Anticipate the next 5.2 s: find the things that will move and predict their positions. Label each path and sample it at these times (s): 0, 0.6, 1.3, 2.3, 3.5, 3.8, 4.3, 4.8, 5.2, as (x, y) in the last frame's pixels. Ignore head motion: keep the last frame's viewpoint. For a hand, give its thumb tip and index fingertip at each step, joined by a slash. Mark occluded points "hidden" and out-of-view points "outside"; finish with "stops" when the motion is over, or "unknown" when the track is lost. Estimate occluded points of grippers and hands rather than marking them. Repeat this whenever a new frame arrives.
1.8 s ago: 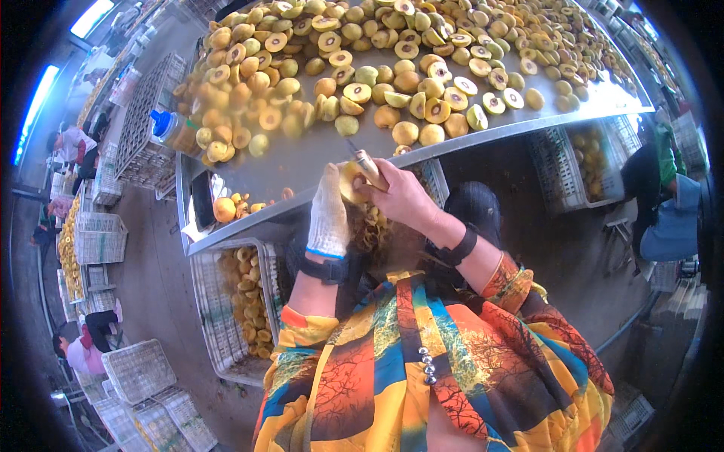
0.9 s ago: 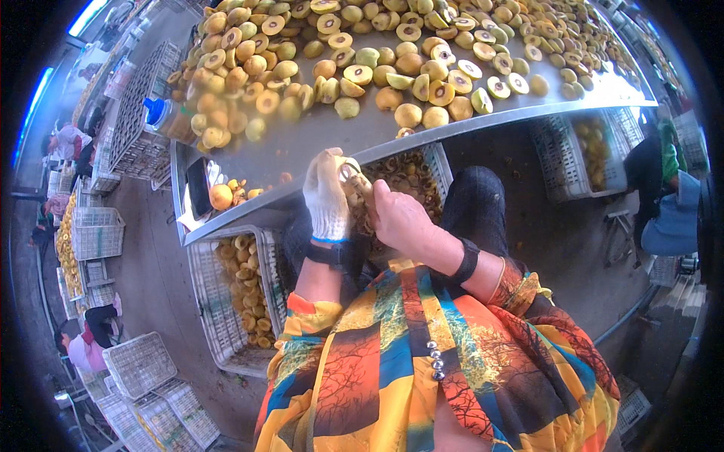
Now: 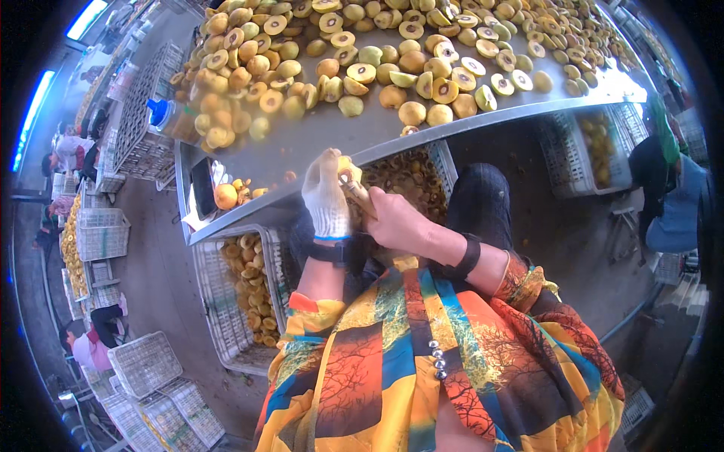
wooden-handled pitting knife: (358, 194) (366, 218) hidden (364, 191) (358, 215) (356, 221) (354, 218) (376, 216) (404, 191)
yellow peach half: (348, 173) (254, 203) hidden hidden hidden hidden hidden hidden hidden
yellow-green peach half: (260, 129) (260, 129) (244, 118) (355, 197) (344, 192) (347, 201) (308, 202) hidden hidden
left hand: (323, 150)/(340, 155) (237, 182)/(255, 180) (277, 120)/(262, 117) (340, 176)/(360, 177) (319, 171)/(339, 170) (332, 173)/(350, 182) (284, 181)/(307, 184) (271, 135)/(255, 119) (307, 106)/(306, 97)
right hand: (370, 219)/(376, 206) (374, 236)/(376, 229) (415, 236)/(418, 234) (366, 203)/(374, 192) (372, 237)/(374, 225) (372, 243)/(371, 233) (362, 251)/(362, 249) (393, 225)/(395, 219) (410, 209)/(418, 200)

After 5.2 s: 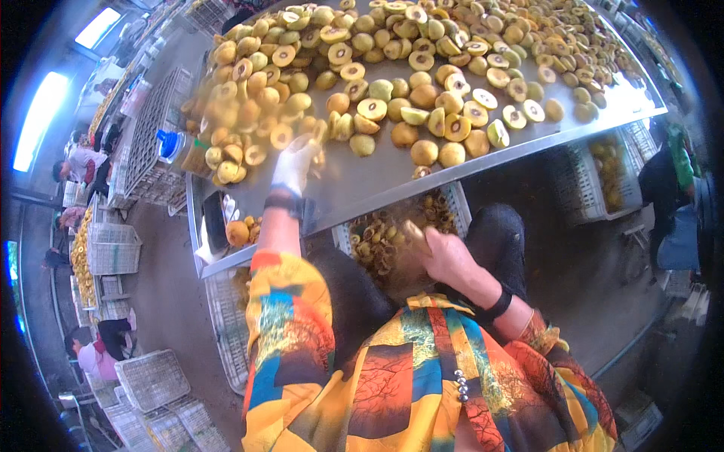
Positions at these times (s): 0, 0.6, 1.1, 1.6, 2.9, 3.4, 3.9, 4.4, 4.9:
wooden-handled pitting knife: (415, 235) (359, 236) (363, 256) (377, 265) (423, 208) (371, 209) (373, 253) (375, 253) (359, 272)
yellow-green peach half: (313, 151) (344, 218) (355, 234) (262, 258) hidden hidden hidden hidden hidden
yellow-green peach half: (320, 130) (320, 130) (320, 130) (320, 130) (332, 140) (351, 214) (346, 245) (355, 244) (347, 239)
left hand: (316, 146)/(315, 135) (314, 202)/(339, 198) (335, 203)/(363, 212) (233, 241)/(259, 230) (329, 146)/(332, 128) (340, 221)/(338, 200) (321, 231)/(348, 225) (324, 237)/(352, 222) (309, 221)/(354, 217)
right hand: (421, 253)/(429, 244) (379, 260)/(382, 251) (376, 278)/(378, 270) (393, 274)/(397, 265) (420, 230)/(430, 218) (361, 230)/(367, 211) (374, 273)/(391, 262) (387, 278)/(394, 267) (370, 291)/(381, 283)

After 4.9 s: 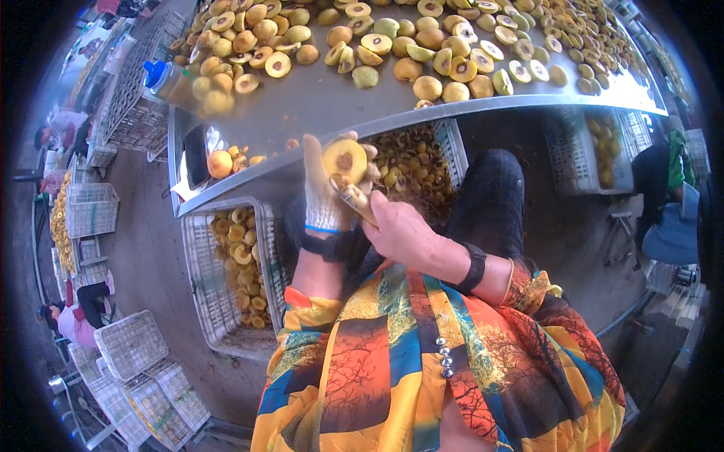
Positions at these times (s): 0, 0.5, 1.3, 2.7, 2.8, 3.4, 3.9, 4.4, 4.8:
wooden-handled pitting knife: (355, 199) (377, 177) (371, 196) (383, 141) (379, 141) (384, 151) (376, 176) (391, 198) (396, 192)
yellow-green peach half: (345, 162) (363, 152) (373, 171) hidden hidden hidden hidden hidden hidden
greenish peach half: (365, 77) (365, 77) (365, 77) (349, 121) (350, 125) (378, 125) (373, 145) hidden hidden
left hand: (306, 138)/(355, 138) (326, 143)/(356, 137) (353, 138)/(371, 154) (321, 91)/(356, 99) (321, 95)/(356, 103) (355, 108)/(370, 109) (353, 109)/(375, 130) (234, 170)/(229, 172) (374, 70)/(363, 57)
right hand: (367, 221)/(378, 213) (385, 203)/(396, 192) (374, 222)/(378, 218) (391, 166)/(404, 158) (389, 166)/(401, 158) (399, 184)/(403, 173) (386, 199)/(386, 188) (398, 208)/(397, 204) (408, 205)/(414, 198)

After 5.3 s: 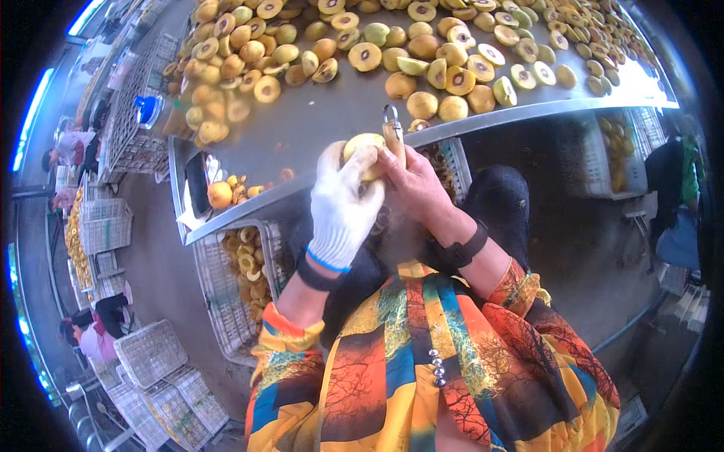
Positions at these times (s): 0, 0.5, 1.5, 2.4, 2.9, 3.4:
wooden-handled pitting knife: (393, 136) (367, 192) (356, 221) (385, 198) (401, 187) (371, 194)
yellow peach half: (364, 155) (331, 198) (339, 210) hidden hidden hidden
yellow peach half: (422, 105) (422, 105) (422, 105) (386, 125) (356, 143) (354, 177)
left hand: (382, 178)/(363, 141) (307, 167)/(335, 161) (326, 167)/(349, 176) (429, 106)/(420, 97) (328, 129)/(351, 125) (322, 162)/(347, 154)
right hand: (382, 154)/(376, 158) (370, 210)/(388, 200) (360, 247)/(364, 241) (412, 237)/(412, 228) (409, 215)/(415, 197) (391, 226)/(394, 210)

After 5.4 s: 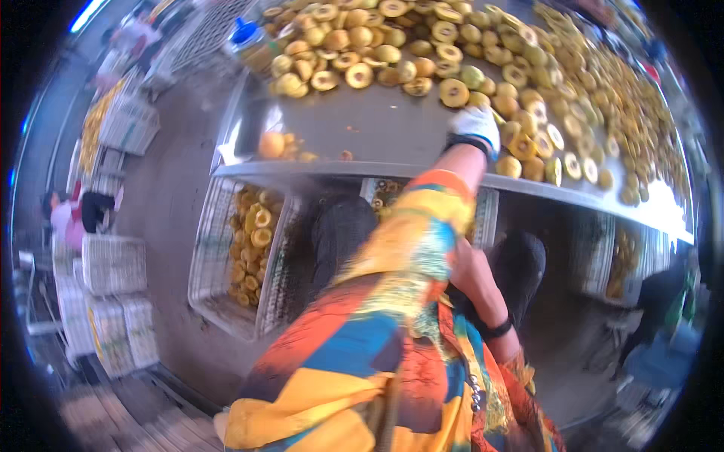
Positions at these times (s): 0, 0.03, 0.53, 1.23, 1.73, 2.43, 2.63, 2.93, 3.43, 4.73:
wooden-handled pitting knife: hidden hidden (454, 205) (427, 212) (425, 218) (424, 234) (425, 225) (427, 232) (429, 239) (418, 217)
orange-yellow peach half: (478, 103) (477, 105) (442, 159) (425, 192) (431, 198) (433, 209) (406, 188) hidden hidden hidden
yellow peach half: (417, 86) (417, 86) (417, 86) (417, 86) (417, 86) (417, 86) (417, 86) (417, 86) hidden (428, 199)
left hand: (480, 130)/(469, 116) (487, 128)/(478, 116) (426, 132)/(444, 145) (404, 157)/(423, 166) (419, 167)/(430, 177) (425, 170)/(433, 186) (386, 156)/(409, 166) (267, 196)/(253, 189) (424, 96)/(416, 84) (403, 172)/(414, 172)
right hand: (439, 259)/(448, 252) (446, 260)/(455, 253) (451, 229)/(464, 223) (428, 243)/(441, 234) (426, 246)/(436, 238) (414, 263)/(412, 257) (412, 259)/(409, 252) (420, 257)/(420, 252) (434, 255)/(442, 249) (423, 249)/(432, 240)

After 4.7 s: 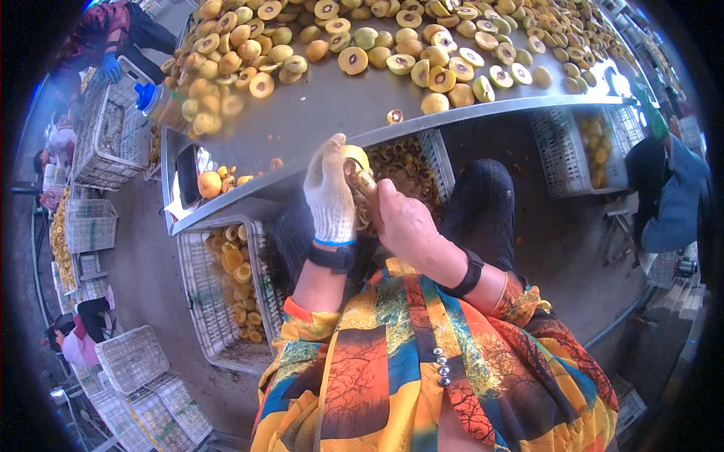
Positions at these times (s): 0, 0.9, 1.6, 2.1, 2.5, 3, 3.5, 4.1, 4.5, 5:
wooden-handled pitting knife: (364, 184) (357, 216) (393, 190) (397, 130) (383, 168) (372, 175) (381, 179) (354, 177) (355, 184) (356, 186)
yellow peach half: (354, 160) (242, 220) hidden hidden hidden hidden hidden hidden hidden hidden
large yellow peach half: (353, 61) (353, 61) (366, 102) (377, 143) (345, 162) (358, 154) (350, 179) (329, 162) (338, 167) (344, 168)
left hand: (328, 147)/(342, 143) (219, 201)/(238, 200) (365, 73)/(360, 54) (365, 117)/(374, 132) (316, 139)/(344, 140) (330, 144)/(348, 141) (330, 137)/(360, 156) (286, 147)/(321, 141) (297, 147)/(333, 144) (310, 141)/(341, 146)
right hand: (381, 212)/(386, 200) (364, 238)/(367, 230) (403, 203)/(409, 196) (371, 158)/(387, 135) (383, 183)/(399, 176) (382, 203)/(388, 193) (376, 198)/(392, 184) (349, 197)/(365, 196) (359, 207)/(374, 201) (362, 211)/(372, 202)

